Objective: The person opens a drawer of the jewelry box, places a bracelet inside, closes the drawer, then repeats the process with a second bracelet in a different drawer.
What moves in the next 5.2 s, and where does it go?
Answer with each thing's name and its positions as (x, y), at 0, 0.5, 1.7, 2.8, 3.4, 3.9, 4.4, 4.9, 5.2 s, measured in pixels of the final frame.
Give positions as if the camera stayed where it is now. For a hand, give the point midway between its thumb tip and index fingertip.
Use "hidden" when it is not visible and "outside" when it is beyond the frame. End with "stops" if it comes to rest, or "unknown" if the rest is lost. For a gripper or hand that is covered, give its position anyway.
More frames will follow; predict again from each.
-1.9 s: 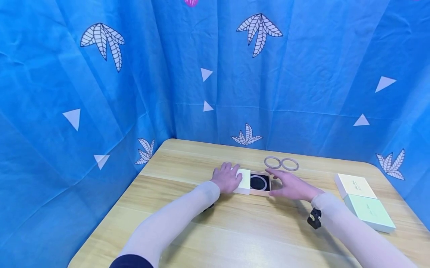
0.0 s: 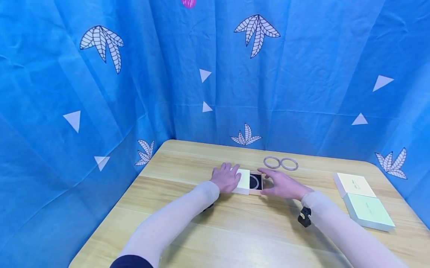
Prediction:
right hand: (256, 180) (255, 181) (253, 180) (250, 180) (249, 180) stops

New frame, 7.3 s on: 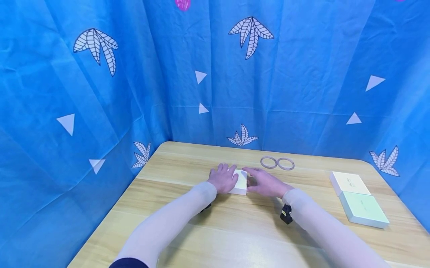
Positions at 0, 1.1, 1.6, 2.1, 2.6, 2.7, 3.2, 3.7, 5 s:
cream jewelry box with sliding drawer: (236, 182) (236, 182) (234, 182) (235, 182) (234, 180) (232, 180) (225, 178) (218, 177) (212, 176)
left hand: (234, 170) (235, 169) (235, 176) (229, 179) (228, 178) (227, 177) (219, 176) (213, 176) (206, 175)
right hand: (241, 180) (240, 177) (239, 180) (238, 180) (236, 179) (235, 178) (227, 177) (220, 177) (214, 176)

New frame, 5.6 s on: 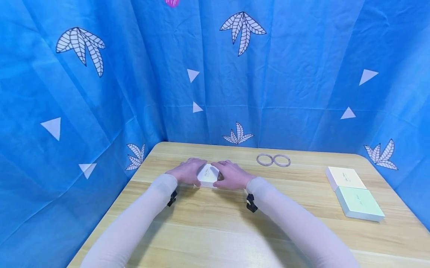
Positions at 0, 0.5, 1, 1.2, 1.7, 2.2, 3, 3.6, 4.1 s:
left hand: (202, 174) (201, 173) (205, 174) (210, 174) (220, 172) (213, 164) (206, 162) unknown
right hand: (209, 174) (209, 174) (210, 175) (212, 175) (226, 177) (245, 180) (274, 186) (291, 188) (304, 190)

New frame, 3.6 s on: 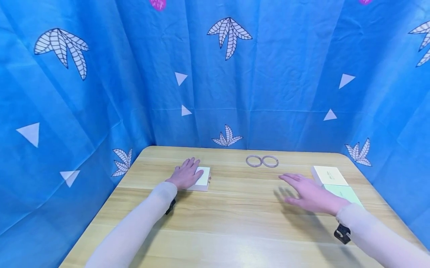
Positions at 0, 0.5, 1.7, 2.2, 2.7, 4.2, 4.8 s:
right hand: (280, 188) (292, 189) (320, 195) (325, 195) (324, 193) (329, 199) (330, 199)

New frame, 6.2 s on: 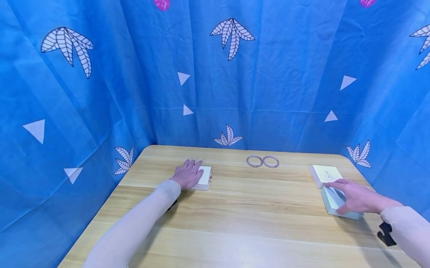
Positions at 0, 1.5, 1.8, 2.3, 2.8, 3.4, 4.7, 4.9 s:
mint green jewelry box: (343, 202) (341, 199) (336, 195) (327, 190) (315, 185) (297, 181) (272, 180) (268, 181)
right hand: (329, 200) (327, 197) (322, 194) (312, 189) (300, 185) (284, 181) (260, 180) (257, 179)

